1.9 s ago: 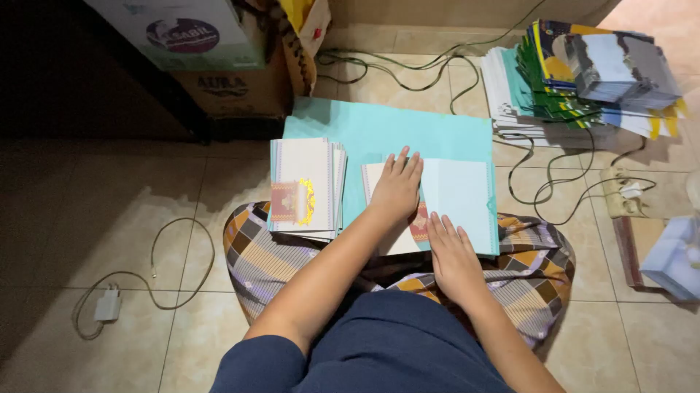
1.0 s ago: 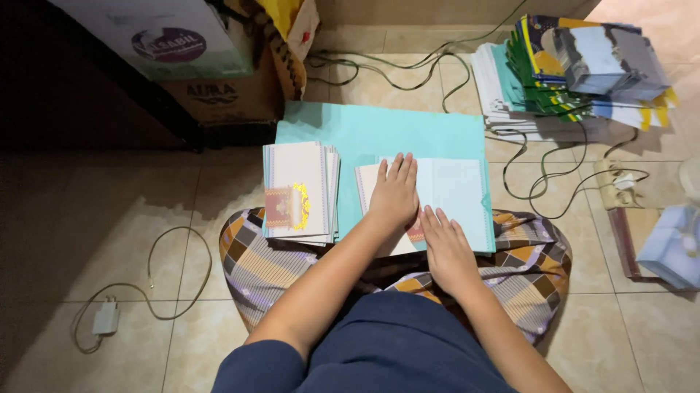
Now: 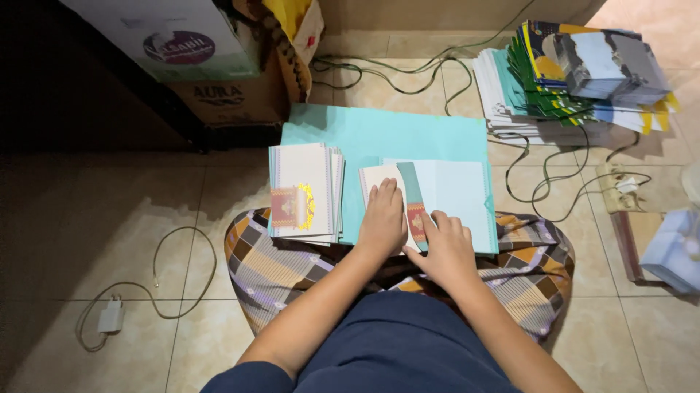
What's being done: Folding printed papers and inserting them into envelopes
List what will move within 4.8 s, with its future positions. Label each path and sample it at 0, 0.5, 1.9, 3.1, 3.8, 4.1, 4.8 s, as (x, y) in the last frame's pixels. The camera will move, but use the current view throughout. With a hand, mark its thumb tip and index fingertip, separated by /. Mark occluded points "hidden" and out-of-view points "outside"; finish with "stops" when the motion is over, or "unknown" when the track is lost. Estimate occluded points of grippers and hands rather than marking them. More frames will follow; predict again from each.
left hand: (401, 212)/(399, 189) (419, 218)/(425, 200) (409, 211)/(403, 180) (401, 193)/(398, 167) (395, 189)/(387, 164) stops
right hand: (406, 252)/(424, 216) (439, 228)/(434, 200) (420, 216)/(411, 191) (417, 202)/(409, 180) (409, 182)/(403, 160) (426, 239)/(416, 213) (423, 220)/(413, 195)

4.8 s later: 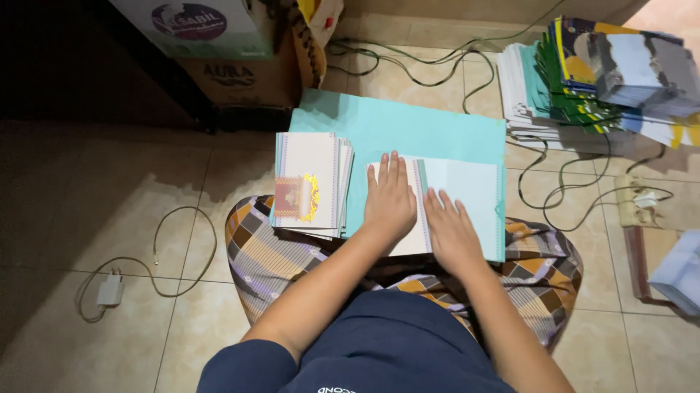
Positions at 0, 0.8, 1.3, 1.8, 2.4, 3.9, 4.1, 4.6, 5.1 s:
cream and teal invitation card: (399, 206) (383, 217) (312, 177) stops
cream and teal invitation card: (463, 204) (463, 204) (463, 204) (445, 210) (450, 208) (427, 205) (423, 208) (424, 202) (419, 205)
left hand: (408, 189)/(402, 161) (398, 281)/(418, 228) (292, 204)/(282, 168) (412, 209)/(415, 182) (446, 230)/(453, 201) (403, 183)/(400, 155) (427, 190)/(431, 158) (438, 194)/(441, 170) (428, 192)/(432, 166)
right hand: (433, 223)/(424, 196) (448, 225)/(449, 221) (447, 228)/(453, 223) (481, 235)/(523, 220) (494, 225)/(520, 208) (434, 232)/(439, 206) (436, 233)/(438, 205) (440, 193)/(445, 168) (438, 228)/(443, 201)

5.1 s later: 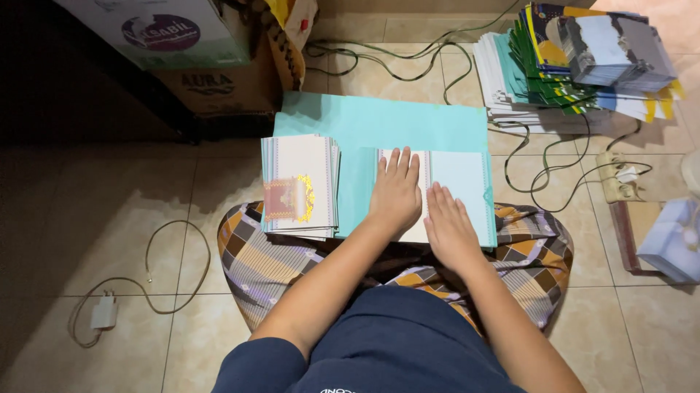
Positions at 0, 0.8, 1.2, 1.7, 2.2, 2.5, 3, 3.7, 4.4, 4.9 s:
cream and teal invitation card: (404, 196) (404, 196) (404, 196) (402, 196) (402, 196) (404, 196) (419, 196) (403, 195) (394, 195) (396, 196)
left hand: (414, 184)/(416, 158) (413, 184)/(415, 157) (415, 184)/(414, 157) (413, 185)/(415, 158) (414, 178)/(411, 150) (419, 162)/(426, 149) (416, 186)/(445, 138) (398, 186)/(393, 155) (410, 193)/(411, 165) (407, 195)/(404, 164)
right hand: (426, 218)/(429, 191) (427, 213)/(429, 185) (422, 183)/(431, 157) (424, 214)/(431, 187) (426, 214)/(429, 189) (426, 236)/(439, 206) (446, 223)/(450, 229) (439, 208)/(445, 187) (428, 205)/(415, 179) (423, 186)/(410, 160)

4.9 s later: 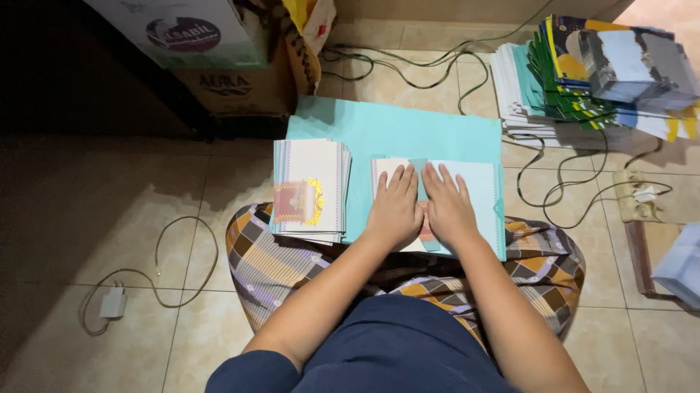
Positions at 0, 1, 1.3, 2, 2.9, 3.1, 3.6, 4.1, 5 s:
left hand: (418, 206)/(416, 174) (416, 202)/(415, 173) (422, 183)/(427, 161) (411, 205)/(413, 188) (430, 213)/(433, 205) (432, 215)/(438, 206) (428, 209)/(433, 193) (421, 208)/(420, 179) (422, 204)/(414, 174)
right hand: (435, 197)/(422, 170) (434, 193)/(422, 169) (438, 251)/(431, 222) (437, 230)/(431, 204) (453, 238)/(447, 220) (440, 238)/(440, 209) (430, 230)/(428, 211) (434, 244)/(426, 216) (430, 199)/(426, 176)

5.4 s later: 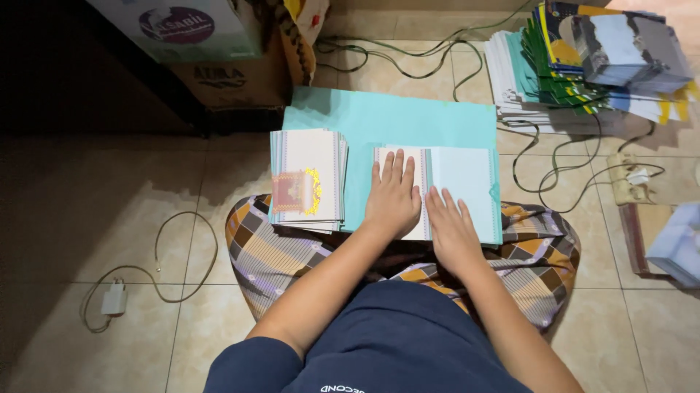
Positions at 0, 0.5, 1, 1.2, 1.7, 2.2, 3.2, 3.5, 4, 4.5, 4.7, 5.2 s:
cream and teal invitation card: (404, 193) (405, 194) (403, 194) (404, 194) (403, 194) (383, 209) (303, 178) stops
cream and teal invitation card: (463, 190) (463, 190) (463, 190) (463, 190) (463, 190) (463, 190) (440, 192) (446, 192) (429, 191) (412, 195) stops
left hand: (418, 189)/(411, 160) (418, 189)/(411, 161) (417, 189)/(411, 162) (416, 190)/(412, 162) (438, 221)/(439, 191) (393, 262)/(407, 228) (405, 184)/(390, 159) (439, 207)/(444, 178) (397, 163)/(408, 148) (423, 186)/(420, 182) (424, 185)/(421, 178) (424, 186)/(421, 171)
right hand: (434, 221)/(425, 195) (428, 176)/(422, 153) (432, 213)/(425, 187) (431, 180)/(424, 158) (456, 213)/(444, 190) (456, 213)/(442, 191) (458, 215)/(517, 193) (461, 216)/(501, 197) (424, 236)/(425, 209) (444, 203)/(436, 180) (444, 218)/(435, 192) (442, 185)/(435, 158)

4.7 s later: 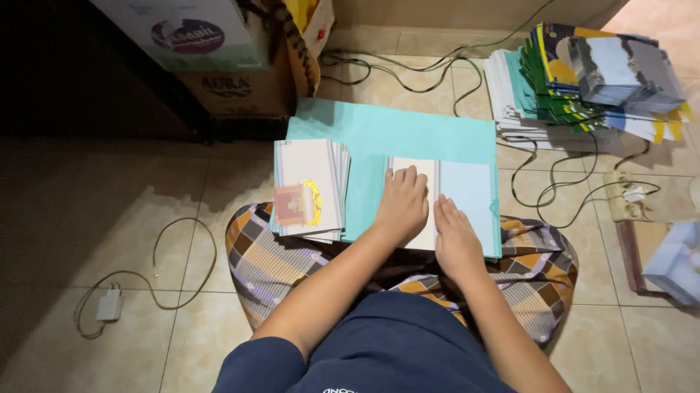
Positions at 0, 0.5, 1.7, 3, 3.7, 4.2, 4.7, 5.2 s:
left hand: (424, 196)/(421, 189) (424, 198)/(421, 183) (426, 195)/(425, 172) (434, 187)/(434, 163) (423, 182)/(426, 160) stops
right hand: (443, 229)/(434, 203) (441, 197)/(435, 170) (433, 214)/(432, 190) (436, 213)/(439, 187) (439, 197)/(434, 174) (438, 194)/(431, 171) (438, 227)/(433, 201) (437, 198)/(434, 173)

